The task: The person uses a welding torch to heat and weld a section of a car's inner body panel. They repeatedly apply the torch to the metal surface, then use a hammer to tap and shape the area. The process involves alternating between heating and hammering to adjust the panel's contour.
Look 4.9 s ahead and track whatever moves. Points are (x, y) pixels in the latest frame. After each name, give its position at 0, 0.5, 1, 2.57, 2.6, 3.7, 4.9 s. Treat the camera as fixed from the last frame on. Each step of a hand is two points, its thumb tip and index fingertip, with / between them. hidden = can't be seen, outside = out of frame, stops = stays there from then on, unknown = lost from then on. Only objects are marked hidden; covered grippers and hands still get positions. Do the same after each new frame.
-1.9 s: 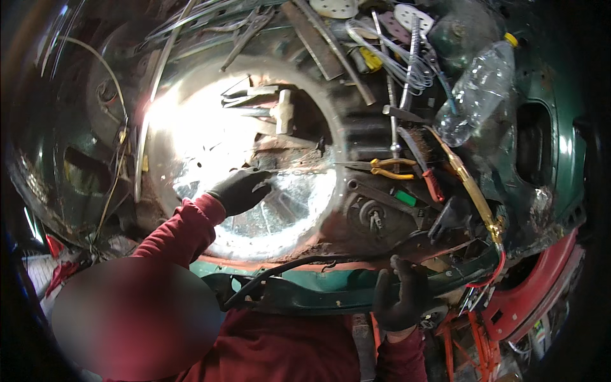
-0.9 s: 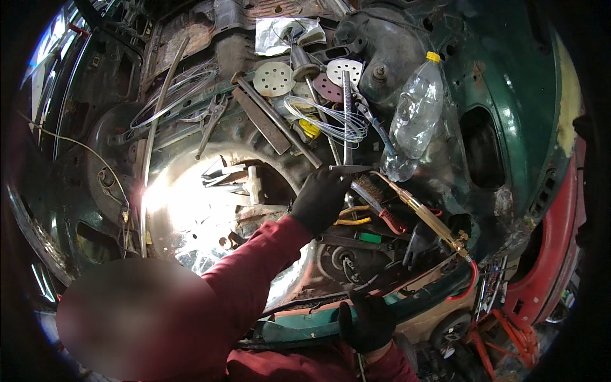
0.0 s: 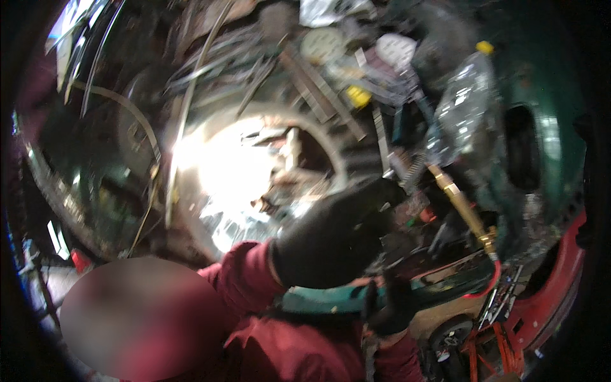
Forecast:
slim hammer with ribbed steel handle: (411, 177) (202, 239) (210, 225) (215, 225) (217, 225) (215, 224) (216, 219)
left hand: (377, 234)/(397, 193) (193, 259)/(191, 250) (201, 236)/(202, 230) (204, 231)/(211, 230) (204, 231)/(211, 230) (210, 230)/(213, 223) (207, 223)/(210, 220)
right hand: (375, 282)/(386, 269) (386, 282)/(390, 267) (391, 282)/(393, 268) (382, 282)/(389, 269) (382, 281)/(389, 268) (413, 199)/(419, 188) (355, 143)/(361, 125)

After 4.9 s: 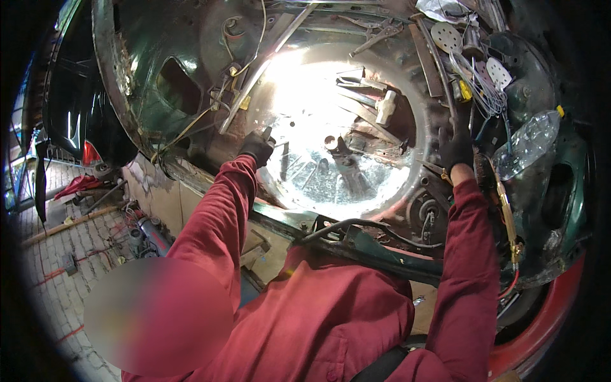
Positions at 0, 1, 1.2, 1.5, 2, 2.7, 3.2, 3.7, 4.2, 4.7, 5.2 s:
brass welding torch: (504, 206) (504, 206) (504, 206) (503, 209) (503, 207) (497, 200) (501, 191) (501, 197) (497, 200) (501, 197) (503, 199)
slim hammer with ribbed steel handle: (277, 142) (276, 148) (287, 155) (344, 154) (401, 116) (400, 137) stops
yellow-handled pliers: (444, 175) (444, 175) (444, 175) (444, 175) (444, 175) (444, 175) (444, 175) (444, 175) (445, 178) (441, 155) (441, 155)
left hand: (269, 142)/(271, 141) (275, 150)/(275, 144) (279, 162)/(286, 153) (340, 172)/(343, 161) (423, 144)/(411, 137) (444, 195)/(452, 183) (452, 214)/(456, 209) (461, 215)/(463, 214) (455, 215)/(459, 214) (458, 217)/(453, 214) (447, 218)/(449, 212)
right hand: (441, 128)/(450, 116) (414, 140)/(430, 130) (483, 177)/(495, 162) (512, 235)/(527, 220) (506, 244)/(517, 226) (476, 262)/(504, 248) (480, 259)/(504, 247) (482, 257)/(508, 244) (479, 260)/(504, 245) (477, 263)/(496, 251) (484, 259)/(505, 242)

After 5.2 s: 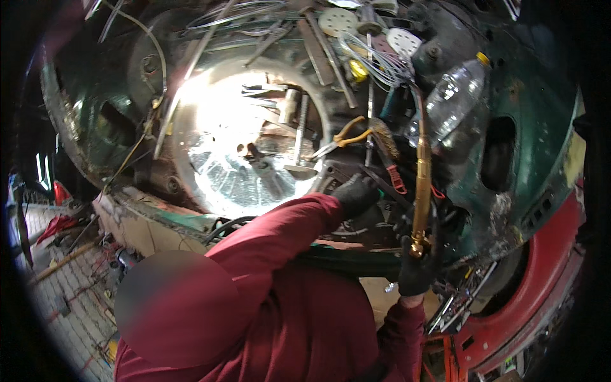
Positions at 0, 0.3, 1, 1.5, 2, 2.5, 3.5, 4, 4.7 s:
brass welding torch: (423, 172) (424, 171) (396, 183) (290, 254) (215, 265) (207, 269) (186, 272) (186, 261) (189, 223)
green lighter: (380, 194) (357, 187) (267, 162) (185, 205) (172, 203) (156, 206) (152, 221) (176, 219) (225, 233)
left hand: (372, 203)/(375, 196) (373, 196)/(372, 190) (277, 173)/(278, 165) (198, 206)/(196, 192) (178, 209)/(181, 186) (161, 208)/(166, 185) (139, 202)/(154, 213) (160, 202)/(181, 212) (251, 230)/(264, 225)
right hand: (408, 240)/(433, 218) (408, 239)/(434, 221) (388, 255)/(404, 239) (348, 325)/(352, 311) (310, 344)/(298, 328) (302, 343)/(287, 323) (279, 340)/(260, 315) (276, 327)/(249, 302) (267, 289)/(251, 256)

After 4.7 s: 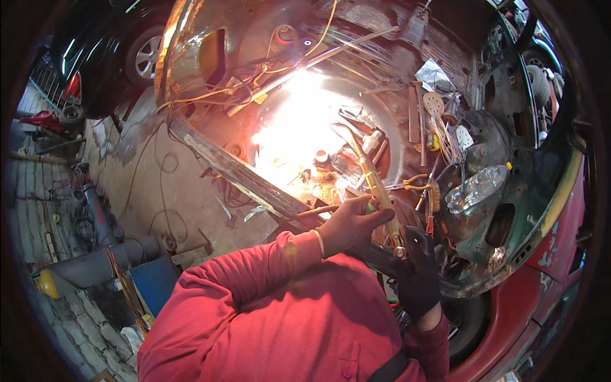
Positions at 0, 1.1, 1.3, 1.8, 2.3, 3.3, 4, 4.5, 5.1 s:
brass welding torch: (374, 183) (398, 189) (393, 183) (397, 160) (359, 110) (320, 163) (335, 168) (324, 171) hidden
green lighter: (370, 207) hidden hidden (299, 181) (267, 157) (271, 154) (391, 119) (406, 110) (406, 110)
left hand: (391, 212)/(386, 214) (399, 252)/(401, 233) (395, 246)/(403, 225) (316, 188)/(314, 173) (277, 151)/(272, 144) (273, 159)/(269, 149) (395, 113)/(391, 113) (361, 131)/(354, 121) (374, 156)/(363, 138)
right hand: (394, 260)/(406, 226) (420, 238)/(414, 237) (416, 234)/(414, 229) (434, 215)/(433, 194) (377, 113)/(387, 108) (334, 176)/(337, 171) (334, 171)/(332, 170) (325, 173)/(329, 174) (333, 169)/(332, 168)

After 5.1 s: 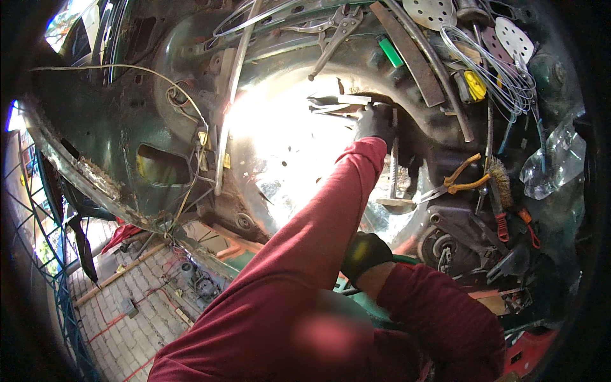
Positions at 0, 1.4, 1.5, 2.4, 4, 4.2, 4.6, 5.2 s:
brass welding torch: hidden (332, 224) (332, 226) (330, 218) (322, 212) (319, 216) (313, 214) (321, 198)
small sledgehammer with metal handle: (365, 124) (241, 239) (246, 233) (237, 222) (248, 204) (253, 200) (248, 193) (240, 193)
left hand: (398, 130)/(372, 110) (240, 251)/(236, 227) (247, 240)/(245, 222) (239, 223)/(233, 217) (257, 212)/(253, 204) (265, 206)/(260, 197) (260, 201)/(256, 192) (255, 198)/(252, 191)
right hand: (318, 237)/(321, 229) (339, 230)/(348, 221) (337, 229)/(349, 221) (341, 225)/(350, 213) (342, 224)/(353, 212) (335, 226)/(351, 209) (327, 225)/(342, 212) (328, 201)/(352, 187)

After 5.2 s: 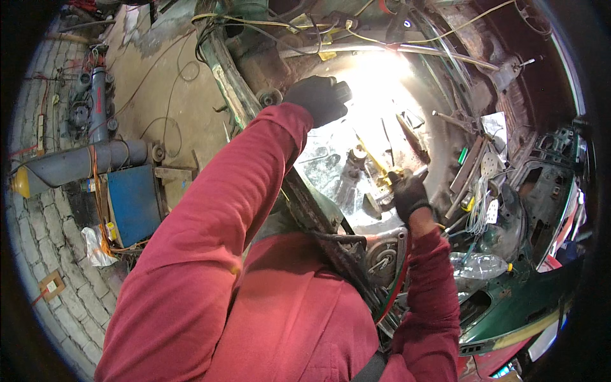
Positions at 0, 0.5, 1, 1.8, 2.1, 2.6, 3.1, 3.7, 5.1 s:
brass welding torch: (374, 162) (367, 138) (341, 135) (334, 140) (332, 141) (335, 143) (366, 156) (367, 159) (400, 218)
small sledgehammer with metal handle: (341, 92) (339, 84) (329, 83) (333, 87) (332, 87) (334, 88) (343, 96) (336, 96) (269, 87)
left hand: (339, 107)/(337, 99) (336, 98)/(333, 93) (333, 98)/(320, 88) (324, 102)/(319, 100) (331, 103)/(322, 93) (331, 104)/(331, 98) (332, 103)/(325, 103) (330, 112)/(322, 105) (263, 68)/(258, 56)
right hand: (389, 172)/(398, 178) (387, 147)/(392, 146) (368, 160)/(362, 154) (351, 159)/(359, 156) (349, 161)/(360, 158) (353, 162)/(362, 159) (384, 171)/(393, 172) (385, 173)/(395, 176) (405, 261)/(415, 249)

